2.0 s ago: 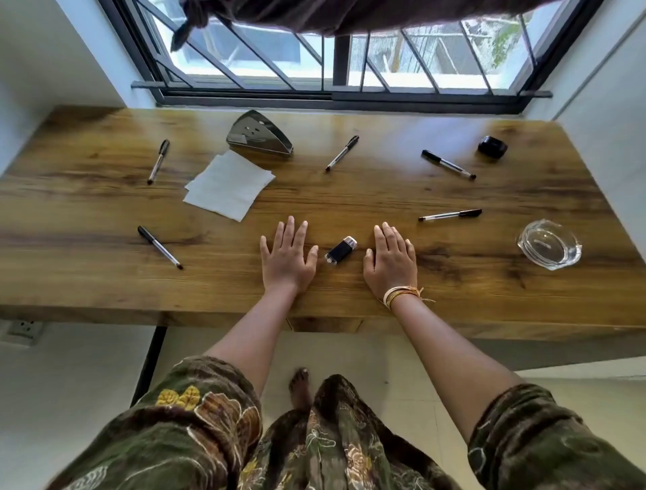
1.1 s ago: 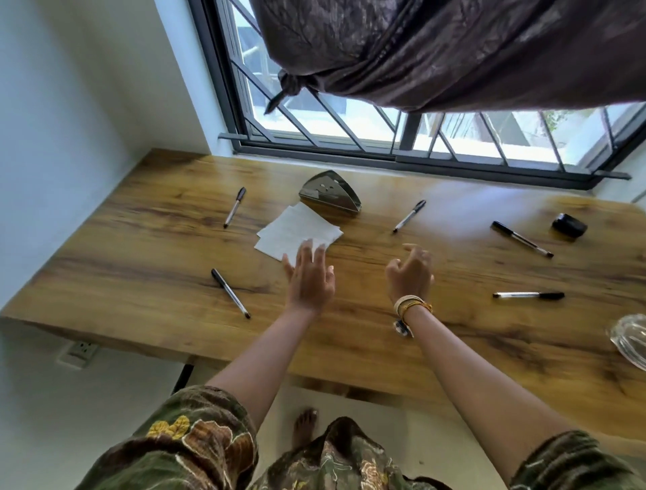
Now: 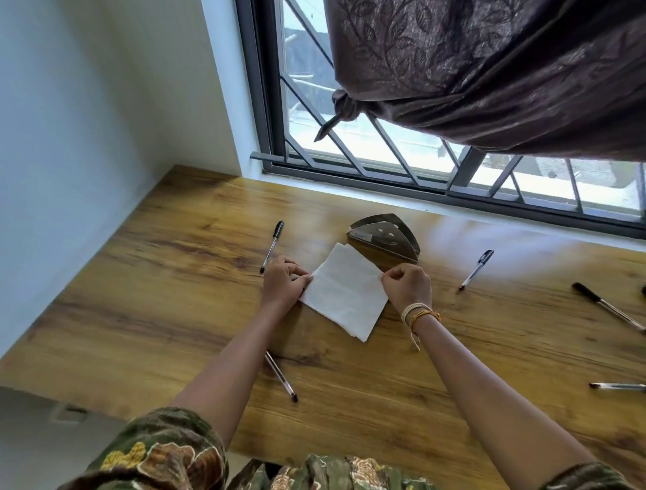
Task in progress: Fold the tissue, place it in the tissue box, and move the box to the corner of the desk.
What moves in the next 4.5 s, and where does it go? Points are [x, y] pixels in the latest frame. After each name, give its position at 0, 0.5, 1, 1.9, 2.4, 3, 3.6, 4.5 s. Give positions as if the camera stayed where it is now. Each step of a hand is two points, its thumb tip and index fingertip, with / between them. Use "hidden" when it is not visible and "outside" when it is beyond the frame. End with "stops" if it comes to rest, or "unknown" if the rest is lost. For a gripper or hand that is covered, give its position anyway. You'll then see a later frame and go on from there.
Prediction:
white paper tissues: [345, 290] [349, 290] [355, 290] [333, 296] [338, 303] [347, 308] [356, 315] [356, 315]
metal smiley tissue holder: [385, 237] [385, 237] [385, 237] [385, 237] [385, 237] [385, 237] [382, 231] [410, 263]
left hand: [311, 279]/[306, 277] [318, 275]/[306, 279] [335, 292]/[328, 267] [314, 306]/[311, 254] [311, 304]/[325, 279] [318, 309]/[326, 281] [350, 238]/[346, 219] [351, 276]/[347, 253]
right hand: [385, 275]/[385, 279] [385, 276]/[388, 283] [372, 279]/[381, 282] [355, 320]/[346, 304] [357, 300]/[366, 287] [360, 304]/[359, 303] [394, 250]/[415, 226] [401, 285]/[417, 279]

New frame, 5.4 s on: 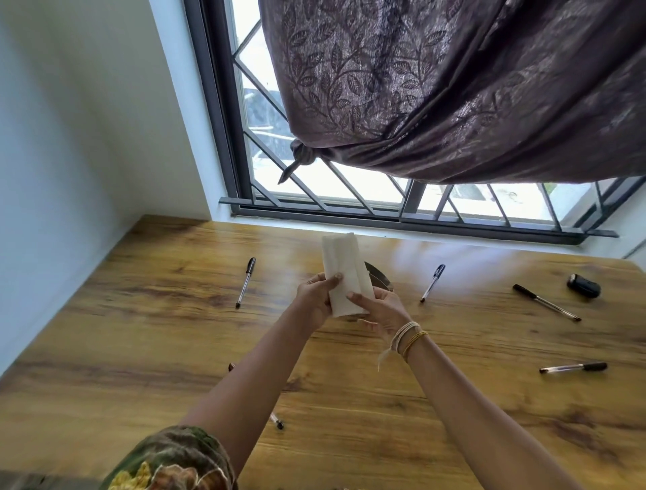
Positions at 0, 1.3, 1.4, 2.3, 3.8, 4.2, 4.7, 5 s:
white paper tissues: [346, 274] [359, 271] [359, 271] [319, 279] [111, 227] [113, 230] [121, 237] [121, 237]
metal smiley tissue holder: [376, 277] [359, 279] [359, 279] [324, 294] [115, 231] [121, 233] [128, 243] [128, 243]
left hand: [342, 278]/[342, 278] [327, 281]/[325, 272] [331, 283]/[326, 268] [300, 303]/[293, 293] [114, 246]/[95, 261] [118, 247]/[106, 258] [139, 270]/[96, 266] [172, 297]/[125, 289]
right hand: [346, 297]/[350, 297] [389, 285]/[384, 267] [386, 291]/[386, 266] [340, 303]/[340, 284] [177, 254]/[175, 242] [176, 259]/[174, 251] [182, 280]/[185, 267] [218, 302]/[220, 286]

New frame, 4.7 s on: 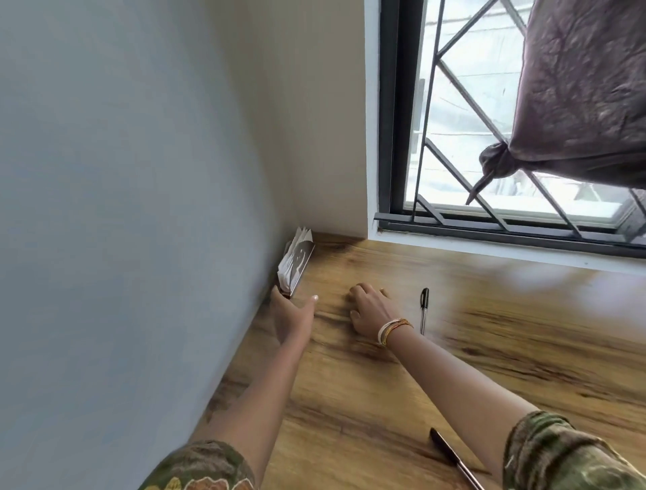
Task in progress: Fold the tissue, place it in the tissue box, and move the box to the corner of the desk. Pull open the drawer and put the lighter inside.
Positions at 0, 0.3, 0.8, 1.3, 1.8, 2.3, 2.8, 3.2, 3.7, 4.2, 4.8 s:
left hand: [318, 297]/[278, 290] [361, 336]/[313, 321] outside/[505, 458] outside outside outside outside outside outside unknown
right hand: [357, 311]/[356, 294] [406, 346]/[403, 324] outside/[558, 449] outside outside outside outside outside unknown

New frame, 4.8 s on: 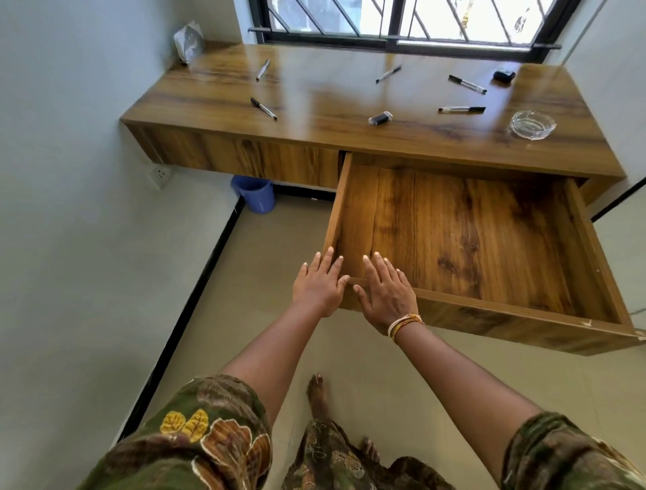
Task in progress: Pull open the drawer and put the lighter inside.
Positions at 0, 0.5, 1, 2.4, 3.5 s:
black lighter: [380, 118] [380, 118] [380, 118] [358, 138] [366, 186]
left hand: [344, 273]/[337, 253] [285, 227]/[279, 206] [252, 162]/[249, 148] [322, 131]/[323, 118] [330, 152]/[330, 128]
right hand: [356, 284]/[367, 260] [310, 226]/[320, 203] [287, 167]/[300, 159] [356, 145]/[365, 131] [360, 187]/[367, 185]

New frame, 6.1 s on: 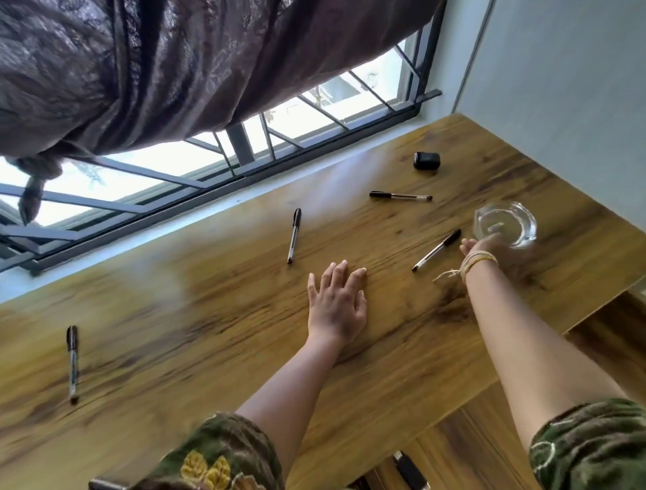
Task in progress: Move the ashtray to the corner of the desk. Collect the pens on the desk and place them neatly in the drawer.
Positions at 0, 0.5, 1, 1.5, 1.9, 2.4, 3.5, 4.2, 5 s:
clear glass ashtray: [505, 225] [298, 269] [110, 391] outside outside outside outside stops
black-capped clear pen: [73, 364] [73, 364] [73, 364] [73, 364] [73, 364] [73, 364] [69, 358] [59, 423] [70, 443]
black-capped clear pen: [107, 485] [107, 485] [107, 485] [107, 485] [107, 485] [107, 485] [107, 485] [107, 485] [80, 457]
left hand: [361, 294]/[361, 269] [274, 260]/[289, 263] [117, 384]/[123, 374] outside outside outside outside [52, 418]/[48, 420] [53, 442]/[64, 431]
right hand: [504, 240]/[484, 241] [323, 261]/[316, 234] [147, 359]/[145, 350] outside outside outside [58, 375]/[85, 358] [37, 445]/[59, 432] [47, 422]/[80, 401]

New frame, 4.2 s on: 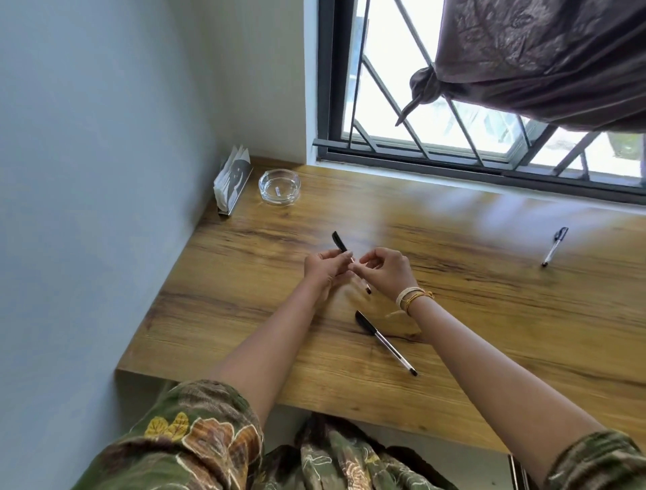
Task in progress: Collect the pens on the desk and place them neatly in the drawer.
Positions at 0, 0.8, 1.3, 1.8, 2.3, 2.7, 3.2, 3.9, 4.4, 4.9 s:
black-capped clear pen: [351, 262] [348, 278] [376, 260] [427, 254] [441, 251] [449, 250] [445, 246] [432, 239] [427, 227] [428, 218]
black-capped clear pen: [386, 343] [372, 291] [388, 266] [438, 256] [453, 252] [462, 250] [458, 246] [445, 237] [440, 226] [441, 216]
black-capped clear pen: [554, 247] [554, 247] [554, 247] [554, 247] [556, 242] [480, 237] [456, 248] [439, 238] [435, 229] [436, 219]
left hand: [352, 255]/[347, 255] [355, 270]/[352, 268] [388, 252]/[386, 252] [441, 246]/[431, 248] [454, 243]/[445, 243] [462, 244]/[451, 242] [456, 237]/[452, 237] [448, 236]/[450, 231] [444, 229]/[443, 222] [443, 221]/[446, 216]
right hand: [350, 265]/[362, 267] [368, 255]/[378, 257] [382, 227]/[391, 234] [495, 235]/[496, 238] [554, 253]/[558, 255] [486, 252]/[486, 246] [460, 259]/[463, 252] [446, 257]/[448, 249] [448, 259]/[445, 251] [462, 238]/[431, 247]

